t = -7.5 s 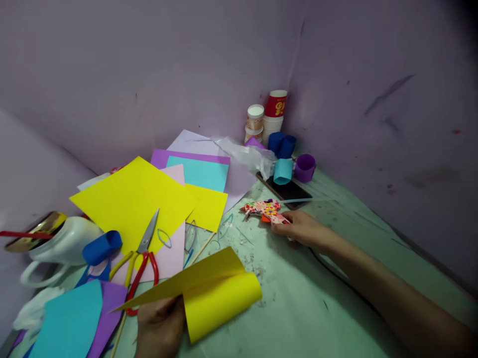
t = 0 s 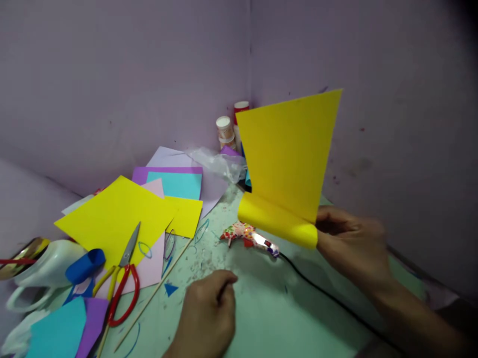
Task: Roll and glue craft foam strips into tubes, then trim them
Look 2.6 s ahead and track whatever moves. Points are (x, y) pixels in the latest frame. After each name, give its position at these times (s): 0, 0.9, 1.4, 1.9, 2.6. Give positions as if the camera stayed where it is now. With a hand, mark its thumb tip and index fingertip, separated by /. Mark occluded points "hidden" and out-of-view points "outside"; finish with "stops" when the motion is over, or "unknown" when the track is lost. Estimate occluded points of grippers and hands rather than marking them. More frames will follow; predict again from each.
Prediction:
yellow foam sheet with rolled end: (286, 174) (212, 294) (199, 331) (196, 351) (182, 320)
left hand: (227, 282)/(235, 281) (226, 337)/(224, 321) unknown
right hand: (300, 228)/(300, 229) (248, 316)/(257, 315) (239, 328)/(247, 330) (242, 324)/(230, 321) (254, 255)/(254, 254)

